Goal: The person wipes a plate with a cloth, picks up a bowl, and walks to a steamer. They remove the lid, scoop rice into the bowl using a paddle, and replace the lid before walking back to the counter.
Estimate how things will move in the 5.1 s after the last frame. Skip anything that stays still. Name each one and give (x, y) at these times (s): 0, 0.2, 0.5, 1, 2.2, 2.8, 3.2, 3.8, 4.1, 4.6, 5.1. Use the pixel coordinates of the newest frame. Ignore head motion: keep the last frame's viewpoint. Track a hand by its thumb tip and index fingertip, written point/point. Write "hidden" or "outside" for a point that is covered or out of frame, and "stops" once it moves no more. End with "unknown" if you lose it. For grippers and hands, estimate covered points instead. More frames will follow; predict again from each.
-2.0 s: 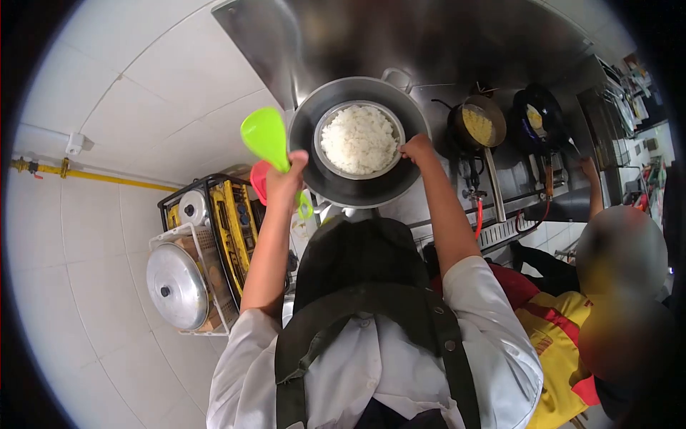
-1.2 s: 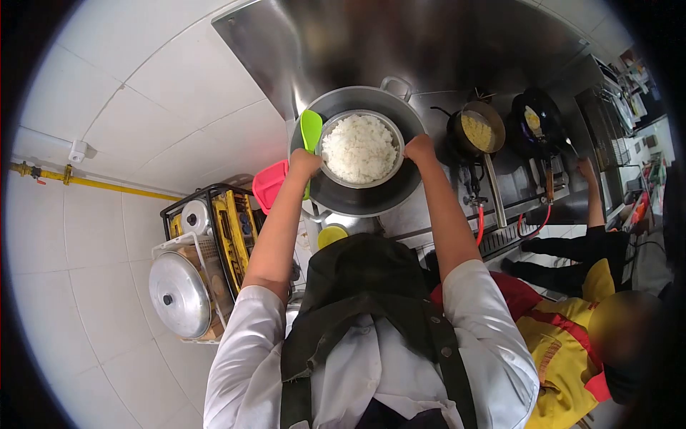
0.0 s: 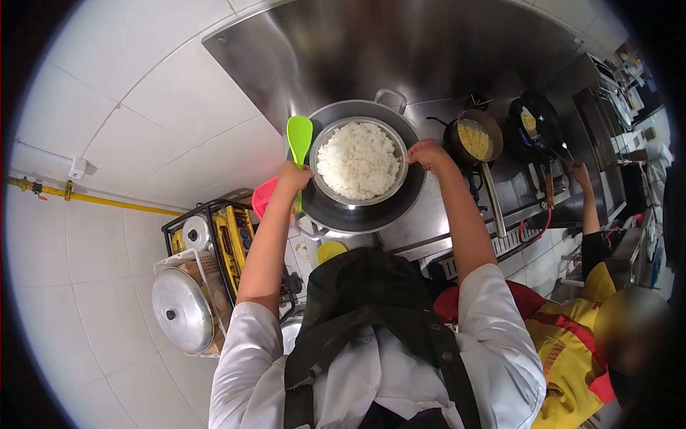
green rice paddle: (299, 140) (301, 134) (382, 183) (399, 257) (396, 237) (376, 298) (379, 330) (393, 302) (415, 296) (418, 299) (422, 289)
metal bowl of rice: (359, 160) (372, 161) (442, 233) (439, 276) (428, 222) stops
small yellow bowl: (332, 254) (332, 254) (332, 254) (332, 254) (332, 254) (332, 254) (335, 255) (306, 298) (298, 292) (292, 293) (283, 309)
left hand: (313, 171)/(308, 175) (317, 172)/(312, 172) (383, 229)/(379, 223) (400, 284)/(396, 280) (405, 257)/(402, 254) (345, 292)/(335, 283) (328, 263)/(325, 264) (297, 297)/(296, 299) (288, 293)/(287, 294) (279, 296)/(281, 295) (272, 310)/(272, 311)
right hand: (408, 160)/(409, 156) (432, 170)/(434, 164) (494, 250)/(496, 246) (474, 282)/(475, 278) (460, 241)/(459, 239) (368, 324)/(370, 319) (363, 350)/(369, 351) (373, 321)/(384, 320) (388, 313)/(398, 312) (392, 307)/(398, 303) (402, 312)/(408, 310)

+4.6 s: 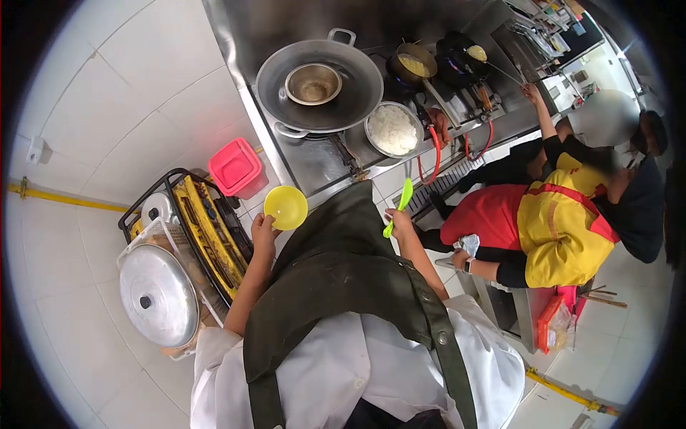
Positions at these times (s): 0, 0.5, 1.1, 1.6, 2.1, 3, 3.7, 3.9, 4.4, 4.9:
green rice paddle: (405, 195) (406, 182) (426, 165) (394, 200) (428, 135) (398, 115) (389, 122) (388, 127) (399, 140) (406, 139)
small yellow bowl: (285, 207) (282, 217) (324, 186) (331, 187) (376, 185) (377, 173) (375, 162) (375, 162) (374, 166) (377, 154)
left hand: (271, 217)/(272, 216) (268, 226)/(269, 228) (307, 193)/(307, 197) (321, 196)/(316, 192) (372, 184)/(365, 184) (380, 168)/(368, 182) (381, 157)/(369, 172) (382, 156)/(370, 172) (381, 162)/(368, 173) (377, 151)/(367, 160)
right hand: (383, 210)/(387, 207) (395, 211)/(400, 208) (422, 196)/(428, 191) (422, 213)/(415, 210) (446, 152)/(447, 148) (420, 116)/(417, 117) (405, 114)/(400, 115) (401, 122)/(396, 121) (405, 138)/(403, 137) (412, 139)/(410, 139)

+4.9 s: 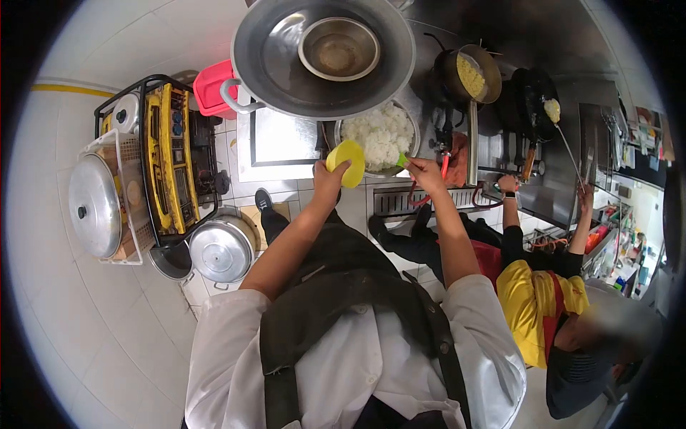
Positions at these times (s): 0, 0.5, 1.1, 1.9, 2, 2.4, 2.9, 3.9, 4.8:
green rice paddle: (400, 160) (391, 144) (400, 140) (385, 156) (385, 154) (416, 137) (390, 147) (391, 153) (405, 135)
small yellow bowl: (346, 163) (370, 145) (371, 145) (375, 147) (374, 149) (333, 180) (320, 177) (345, 155) (366, 148)
left hand: (348, 161)/(334, 162) (373, 142)/(359, 145) (353, 128)/(375, 128) (354, 126)/(382, 127) (351, 129)/(379, 129) (309, 162)/(339, 160) (295, 163)/(323, 159) (326, 144)/(343, 139) (347, 128)/(368, 128)
right hand: (406, 164)/(405, 161) (408, 170)/(407, 159) (422, 183)/(418, 164) (422, 191)/(416, 173) (422, 188)/(417, 169) (433, 161)/(430, 156) (406, 155)/(403, 151) (398, 166)/(399, 158) (414, 165)/(409, 165)

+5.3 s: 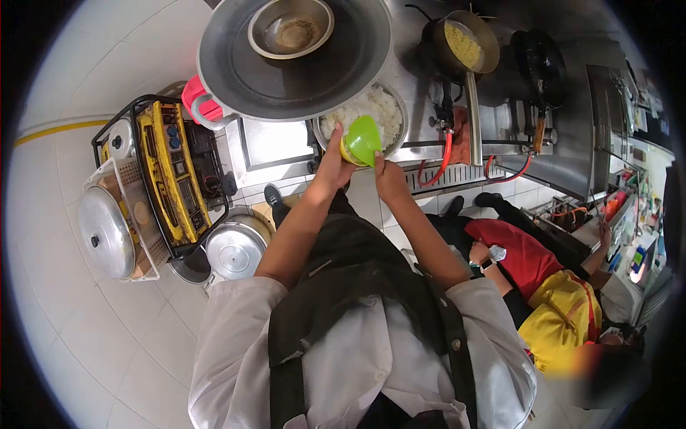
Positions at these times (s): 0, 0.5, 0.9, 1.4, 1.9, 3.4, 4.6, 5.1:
green rice paddle: (364, 140) (367, 123) (387, 117) (364, 128) (401, 142) (369, 138) (401, 118) (391, 123)
small yellow bowl: (358, 147) (359, 137) (354, 140) (359, 136) (353, 135) (359, 147) (323, 181) (303, 190)
left hand: (337, 124)/(366, 124) (332, 125)/(361, 120) (326, 125)/(356, 117) (329, 121)/(362, 114) (318, 125)/(355, 113) (326, 132)/(363, 126) (288, 168)/(327, 160) (262, 182)/(305, 166)
right hand: (378, 153)/(378, 170) (377, 136)/(380, 153) (401, 130)/(400, 159) (384, 143)/(384, 165) (398, 154)/(396, 179) (383, 157)/(384, 173) (407, 145)/(414, 145) (405, 157)/(406, 144)

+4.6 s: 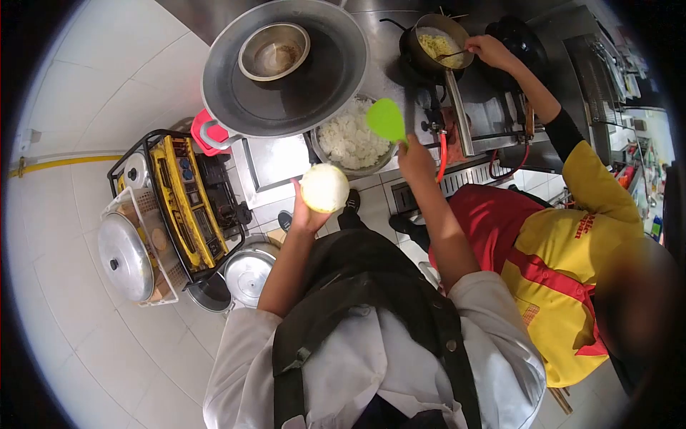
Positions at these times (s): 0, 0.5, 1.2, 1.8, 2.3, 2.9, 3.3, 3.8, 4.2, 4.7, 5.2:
green rice paddle: (388, 121) (381, 127) (375, 151) (381, 137) (368, 147) (360, 154) (366, 145) (388, 112) (339, 118) (103, 311) (100, 291)
small yellow bowl: (324, 188) (305, 197) (311, 188) (352, 155) (362, 158) (359, 159) (358, 155) (354, 158) (280, 223) (185, 350) (190, 347)
left hand: (291, 179)/(326, 168) (267, 191)/(306, 175) (275, 181)/(311, 167) (319, 140)/(355, 132) (333, 139)/(366, 134) (327, 140)/(361, 134) (320, 137)/(359, 129) (320, 139)/(358, 133) (233, 221)/(278, 196) (178, 359)/(173, 338) (185, 354)/(182, 335)
right hand: (397, 145)/(404, 144) (397, 156)/(397, 145) (390, 168)/(389, 177) (395, 169)/(394, 171) (387, 162)/(387, 179) (378, 161)/(385, 177) (380, 157)/(387, 171) (399, 146)/(406, 137) (337, 168)/(352, 147) (118, 288)/(117, 280) (113, 271)/(112, 267)

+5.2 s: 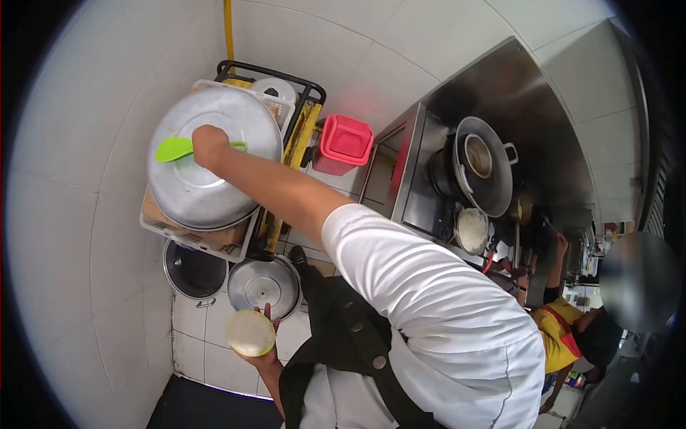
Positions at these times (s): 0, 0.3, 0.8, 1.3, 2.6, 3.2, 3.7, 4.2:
green rice paddle: (177, 148) (296, 56) (515, 132) (505, 144) (513, 240) (541, 303) hidden hidden
small yellow bowl: (250, 334) (257, 314) (379, 258) (428, 254) (480, 256) (495, 369) outside (510, 414)
large aluminium lid with black knob: (214, 157) (271, 109) (495, 153) (490, 164) (496, 171) (496, 171) (496, 171) hidden
left hand: (227, 339)/(241, 312) (231, 315)/(251, 288) (357, 251)/(383, 234) (417, 242)/(431, 233) (479, 236)/(486, 247) (508, 358)/(500, 374) outside (509, 375)/(497, 379)
right hand: (203, 150)/(203, 146) (318, 96)/(327, 84) (512, 150)/(517, 152) (503, 160)/(506, 160) (483, 254)/(488, 252) (490, 386)/(492, 378) outside (506, 425)/(508, 419)

